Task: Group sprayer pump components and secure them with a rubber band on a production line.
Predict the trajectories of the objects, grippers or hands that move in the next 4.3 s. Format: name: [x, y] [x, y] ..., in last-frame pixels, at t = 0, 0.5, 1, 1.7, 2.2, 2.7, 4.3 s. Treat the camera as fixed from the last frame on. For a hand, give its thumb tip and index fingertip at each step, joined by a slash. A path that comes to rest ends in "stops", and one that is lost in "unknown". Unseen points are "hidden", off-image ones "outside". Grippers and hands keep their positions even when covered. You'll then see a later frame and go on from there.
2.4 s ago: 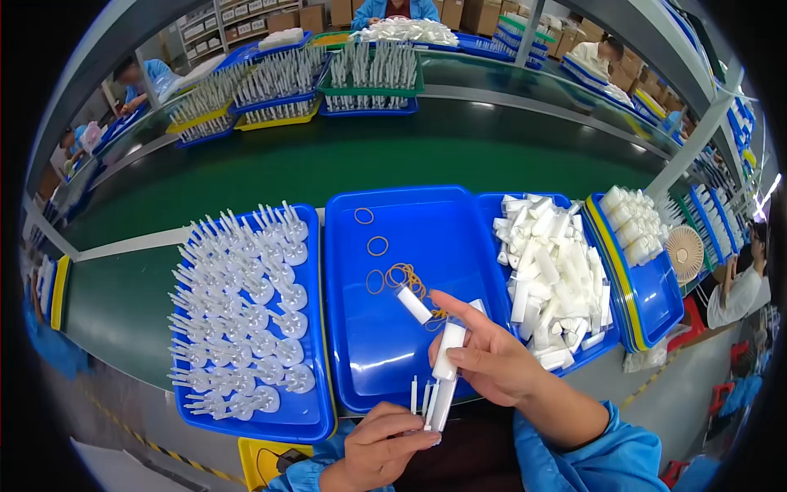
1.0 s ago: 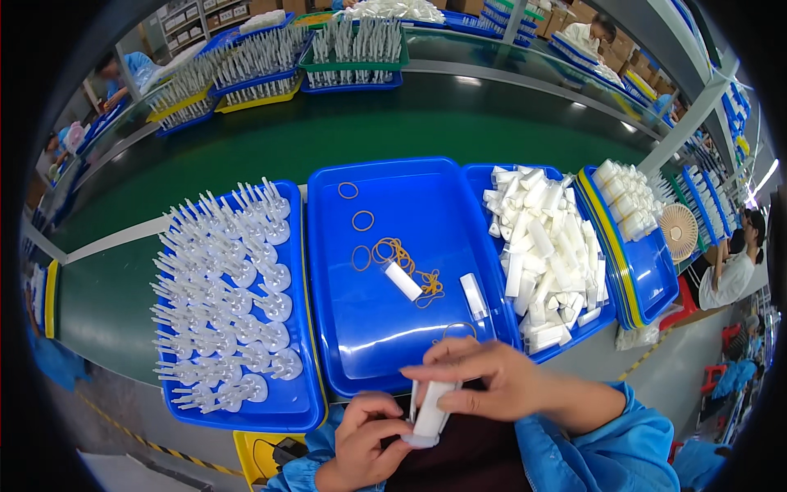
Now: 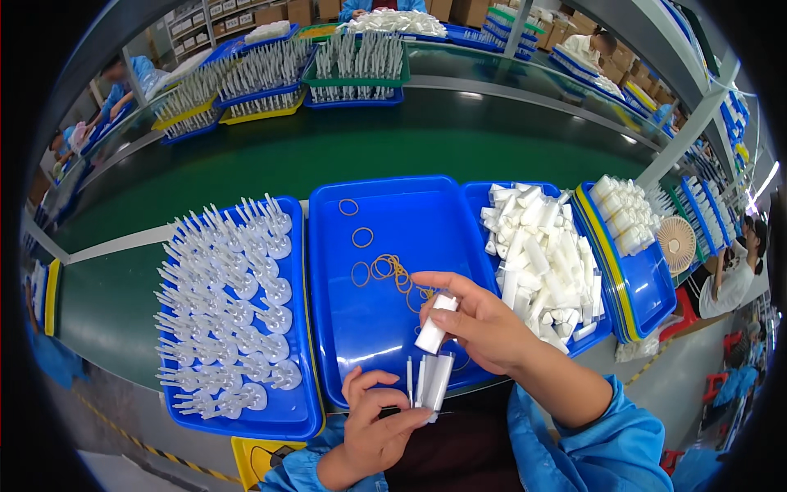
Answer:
white pronged plastic holder: [424, 396] [432, 415] [449, 451] [410, 415] [436, 421] [435, 420] [401, 446]
white wedge piece in clear sleeve: [438, 381] [449, 404] [440, 401] [428, 396] [457, 409] [458, 409] hidden
white wedge piece in clear sleeve: [437, 323] [452, 364] [478, 441] [403, 390] [427, 396] [426, 399] hidden
white wedge piece in clear sleeve: [469, 307] [469, 307] [469, 307] [466, 326] [463, 343] [456, 361] hidden
left hand: [422, 420]/[432, 412] [435, 439]/[441, 434] [446, 459]/[436, 461] [419, 433]/[411, 430] [431, 446]/[442, 442] [434, 444]/[445, 440] [435, 470]/[433, 444]
right hand: [431, 321]/[414, 284] [457, 358]/[432, 317] [483, 436]/[465, 407] [457, 311]/[457, 299] [459, 345]/[450, 326] [458, 353]/[433, 318] [457, 340]/[448, 331]

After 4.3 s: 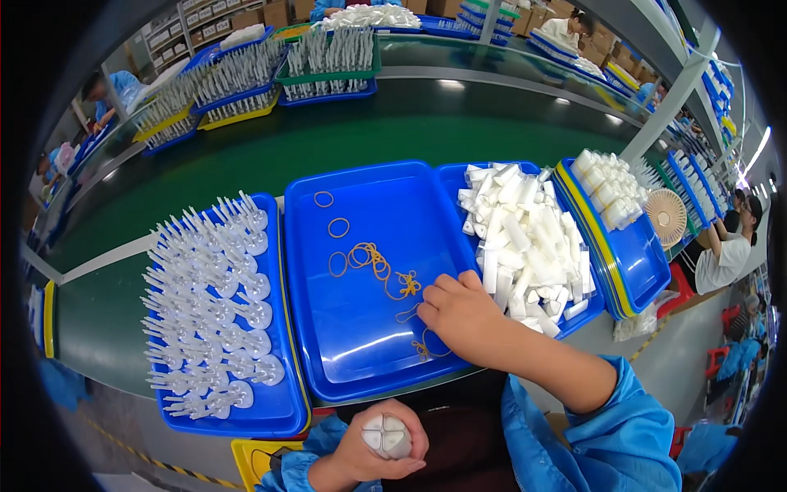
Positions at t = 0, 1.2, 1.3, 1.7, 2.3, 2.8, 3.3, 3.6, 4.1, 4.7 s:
white pronged plastic holder: [386, 438] [369, 425] [391, 446] [453, 419] [639, 211] [645, 206] stops
orange rubber band: [435, 341] [434, 448] [444, 436] hidden hidden hidden hidden hidden hidden hidden
large open cardboard box: [648, 421] [648, 421] [648, 421] [648, 421] [648, 421] [648, 421] [593, 467] [607, 453] [614, 404] [617, 371]
left hand: [423, 461]/[418, 434] [420, 432]/[322, 352] [430, 435]/[366, 392] [438, 431]/[443, 384] [395, 390]/[366, 347] [381, 397]/[359, 366] [371, 398]/[372, 380] [369, 398]/[367, 379] [363, 402]/[360, 381] [372, 401]/[373, 378]
right hand: [438, 325]/[429, 317] [489, 477]/[454, 471] [480, 444]/[437, 413] [464, 428]/[457, 398] [635, 207]/[645, 207] [694, 359]/[703, 359] [629, 446]/[622, 448] [637, 412]/[637, 416] [616, 323]/[615, 328] [593, 277]/[588, 280]

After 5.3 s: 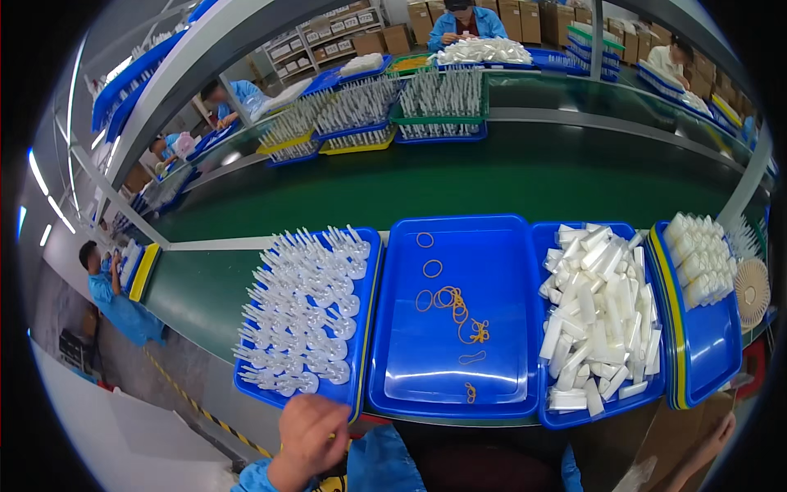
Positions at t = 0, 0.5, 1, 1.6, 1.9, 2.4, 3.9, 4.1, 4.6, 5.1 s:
large open cardboard box: [676, 449] [685, 427] stops
white pronged plastic holder: [334, 369] [330, 355] [407, 409] [512, 437] [518, 440] [506, 457] [506, 428] [503, 425] [501, 451] [486, 449]
white wedge piece in clear sleeve: hidden hidden [551, 317] [565, 406] [564, 421] [539, 457] [523, 433] [517, 432] hidden hidden
white wedge piece in clear sleeve: hidden hidden hidden hidden hidden hidden [552, 392] [549, 400] [550, 437] [507, 448]
left hand: [346, 420]/[347, 406] [331, 380]/[333, 367] [413, 431]/[403, 416] [495, 463]/[496, 458] [498, 462]/[502, 460] [475, 484]/[483, 485] [490, 455]/[497, 462] [482, 457]/[489, 461] [470, 485]/[483, 484] [477, 468]/[470, 459]
right hand: [723, 415]/[722, 409] [555, 367]/[568, 353] [542, 327]/[550, 307] [577, 401]/[574, 358] [568, 420]/[567, 403] [537, 467]/[536, 454] [559, 379]/[542, 355] [549, 404]/[551, 386] [548, 441]/[545, 432] [505, 448]/[501, 437]

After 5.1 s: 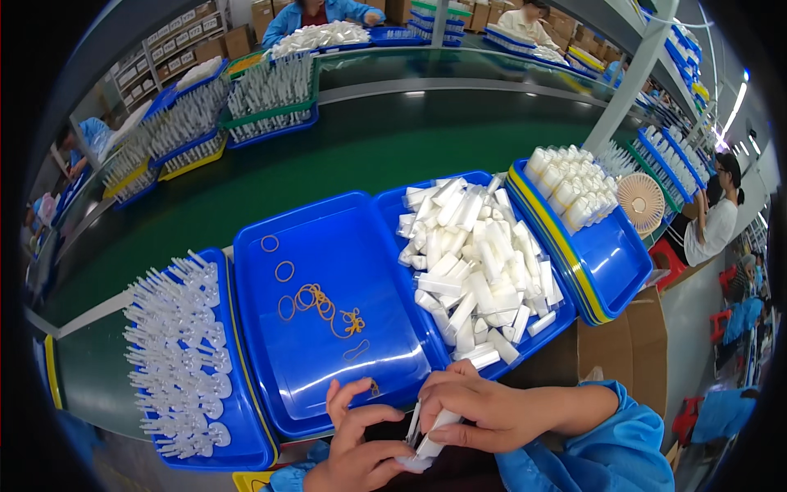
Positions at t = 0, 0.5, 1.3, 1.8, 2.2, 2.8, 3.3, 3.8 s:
white pronged plastic holder: [417, 443] [406, 421] [415, 418] [426, 431] [410, 418] [386, 421] [407, 427] [418, 437]
white wedge piece in clear sleeve: [438, 434] [417, 402] [437, 407] hidden hidden hidden hidden hidden
white wedge piece in clear sleeve: hidden hidden [432, 356] [443, 414] [414, 404] [400, 403] hidden hidden
white wedge piece in clear sleeve: hidden hidden hidden hidden hidden [436, 252] [421, 365] [435, 408]
left hand: [421, 460]/[408, 455] [415, 446]/[401, 441] [425, 451]/[429, 446] [426, 462]/[420, 459] [412, 443]/[393, 434] [407, 449]/[399, 441] [424, 458]/[424, 448] [430, 470]/[432, 461]
right hand: [435, 436]/[425, 427] [451, 291]/[421, 256] [431, 354]/[398, 307] [446, 408]/[415, 374] [429, 358]/[396, 317] [436, 266]/[434, 252] [425, 339]/[395, 326] [439, 392]/[412, 376]

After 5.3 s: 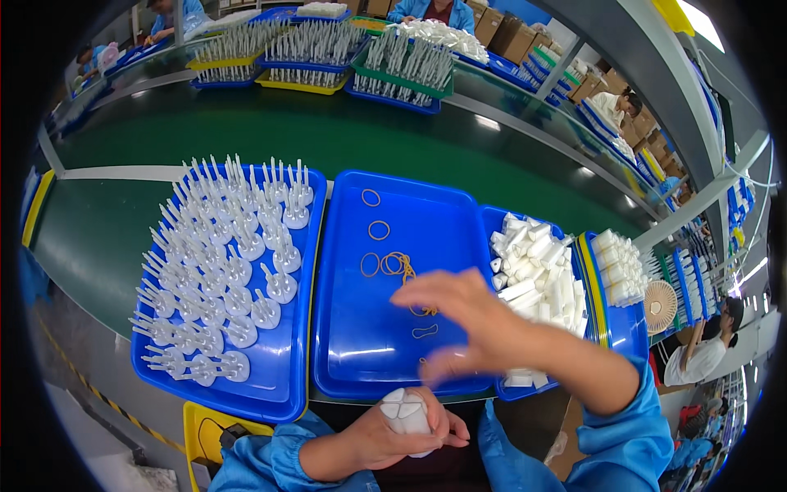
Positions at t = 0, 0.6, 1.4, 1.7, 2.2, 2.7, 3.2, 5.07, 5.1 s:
white pronged plastic holder: [408, 416] [393, 405] [391, 455] [453, 406] [486, 425] [507, 418] [588, 388] [625, 294] [625, 294]
orange rubber band: hidden [406, 269] [492, 419] [430, 434] [485, 427] [490, 415] [572, 387] hidden hidden
white pronged plastic holder: hidden hidden hidden hidden hidden hidden hidden [264, 391] [289, 395]
left hand: [437, 445]/[438, 424] [424, 419]/[414, 402] outside/[441, 452] [451, 415]/[419, 323] [474, 422]/[467, 368] [491, 425]/[519, 427] [483, 451]/[545, 444] [274, 418]/[266, 408] [296, 428]/[287, 419]
right hand: [429, 368]/[405, 309] [414, 274]/[409, 270] [544, 385]/[525, 404] outside/[447, 482] [484, 451]/[479, 400] [499, 441]/[516, 402] [572, 404]/[594, 377] [553, 271]/[546, 254] [548, 264]/[538, 246]

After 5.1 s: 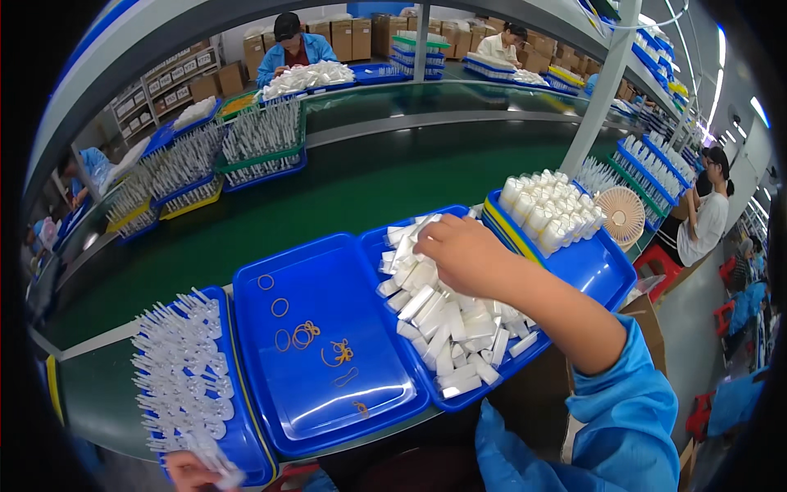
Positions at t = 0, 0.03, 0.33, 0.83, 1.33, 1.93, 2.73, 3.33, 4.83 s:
white pronged plastic holder: [219, 464] [233, 463] [334, 442] [375, 439] [386, 444] [405, 465] [390, 438] [405, 437] [382, 443]
white wedge piece in clear sleeve: hidden hidden [394, 235] [402, 365] [414, 401] [433, 454] [407, 429] [426, 434] hidden
white wedge piece in clear sleeve: hidden hidden hidden hidden hidden hidden [416, 331] [424, 391] [392, 428]
left hand: [235, 480]/[222, 474] [250, 484]/[235, 478] [340, 464]/[325, 457] [379, 462]/[365, 454] [384, 463]/[376, 456] [410, 482]/[397, 475] [402, 464]/[404, 463] [413, 468]/[406, 468] [397, 467]/[385, 464]
right hand: [444, 264]/[425, 253] [437, 259]/[416, 249] [419, 260]/[405, 257] [410, 343]/[390, 313] [427, 384]/[405, 361] [442, 451]/[423, 437] [409, 332]/[398, 298] [395, 371]/[417, 380] [423, 296]/[404, 279]

